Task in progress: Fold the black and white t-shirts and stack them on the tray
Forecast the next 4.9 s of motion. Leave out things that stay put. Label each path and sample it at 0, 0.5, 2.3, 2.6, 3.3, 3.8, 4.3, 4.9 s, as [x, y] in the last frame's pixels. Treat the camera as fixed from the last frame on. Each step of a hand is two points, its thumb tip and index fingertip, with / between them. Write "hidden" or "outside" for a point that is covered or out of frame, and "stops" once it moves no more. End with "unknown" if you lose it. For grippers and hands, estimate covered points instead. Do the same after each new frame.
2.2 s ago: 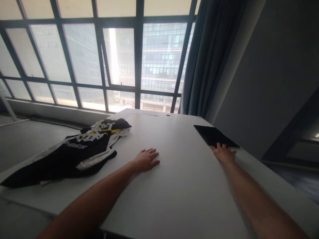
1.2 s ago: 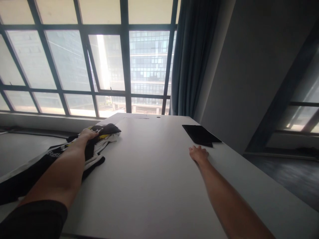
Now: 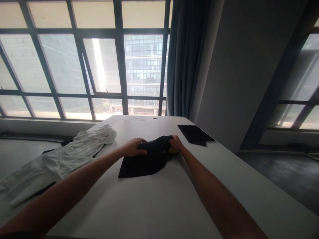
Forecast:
black t-shirt with white and yellow print: [149, 157] [145, 146] [141, 145] [142, 146] [144, 147] [147, 149] [147, 147] [147, 143]
left hand: [143, 150]/[144, 143] [127, 129]/[130, 130] [138, 150]/[136, 142] [134, 152]/[132, 143] [147, 157]/[137, 150] [131, 133]/[129, 132] [129, 132]/[123, 131] [128, 139]/[124, 137]

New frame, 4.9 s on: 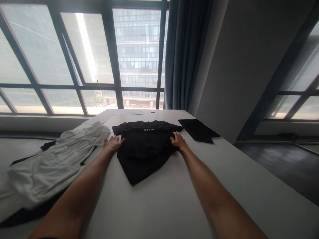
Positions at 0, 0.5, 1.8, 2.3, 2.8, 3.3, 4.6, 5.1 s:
black t-shirt with white and yellow print: [146, 145] [146, 148] [150, 159] [150, 160] [149, 162] [150, 161] [148, 174] hidden
left hand: [124, 139]/[119, 137] [133, 169]/[126, 150] [121, 176]/[121, 169] [116, 185]/[119, 161] [114, 190]/[115, 169] [118, 168]/[114, 164] [116, 141]/[111, 145] unknown

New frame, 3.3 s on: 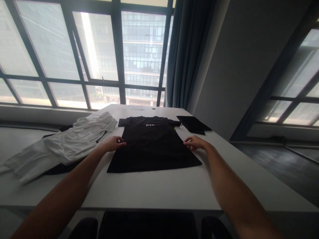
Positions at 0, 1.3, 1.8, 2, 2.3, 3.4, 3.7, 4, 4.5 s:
black t-shirt with white and yellow print: [152, 143] [149, 155] hidden hidden hidden [152, 152] [150, 148] [152, 145] [154, 147]
left hand: [126, 145]/[123, 144] [123, 128]/[118, 131] unknown
right hand: [183, 145]/[185, 144] [182, 142]/[184, 143] [182, 141]/[184, 142] [182, 141]/[184, 143] [182, 141]/[183, 142] [169, 132]/[169, 134] [144, 128]/[146, 129] [140, 127]/[141, 129] [147, 126]/[148, 129]

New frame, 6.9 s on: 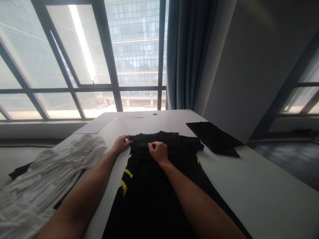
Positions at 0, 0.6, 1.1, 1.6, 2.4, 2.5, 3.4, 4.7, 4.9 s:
left hand: [132, 141]/[131, 136] [135, 143]/[133, 138] [135, 141]/[134, 135] [133, 138]/[134, 138] [126, 138]/[126, 139] [125, 137]/[125, 139] [125, 138]/[125, 137] [144, 150]/[144, 144] [144, 150]/[144, 144]
right hand: [149, 144]/[150, 146] [150, 147]/[152, 143] [148, 147]/[151, 136] [148, 149]/[151, 136] [143, 154]/[142, 152] stops

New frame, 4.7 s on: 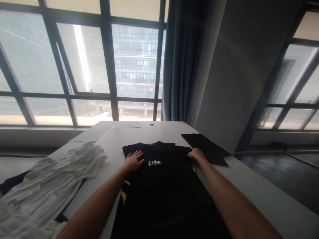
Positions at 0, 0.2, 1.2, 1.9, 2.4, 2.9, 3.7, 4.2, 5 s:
black t-shirt with white and yellow print: [160, 193] [161, 192] [151, 190] [155, 189] [156, 192] [154, 192] [151, 186] [150, 187] [149, 183]
left hand: [144, 160]/[144, 153] [144, 160]/[144, 153] [142, 150]/[141, 153] [155, 157]/[154, 156] [149, 168]/[147, 161] [149, 166]/[146, 167] [140, 154]/[138, 150] [142, 154]/[142, 153] [142, 154]/[140, 151]

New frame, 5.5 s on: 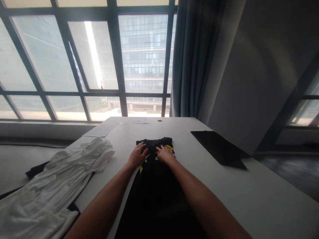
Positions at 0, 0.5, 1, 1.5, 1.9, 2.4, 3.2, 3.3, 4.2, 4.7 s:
black t-shirt with white and yellow print: [155, 183] [154, 174] [157, 179] [162, 194] outside outside [180, 229] [181, 237] [168, 198] [168, 192]
left hand: [147, 150]/[146, 145] [149, 152]/[148, 147] [147, 165]/[146, 158] [132, 212]/[131, 187] outside/[145, 211] outside outside outside [145, 151]/[141, 148] [146, 144]/[144, 141]
right hand: [155, 152]/[156, 148] [156, 143]/[157, 140] [164, 165]/[171, 154] [201, 219]/[200, 206] [230, 233]/[221, 215] outside [196, 233]/[194, 218] [189, 223]/[188, 214] [159, 177]/[159, 175] [156, 180]/[156, 178]

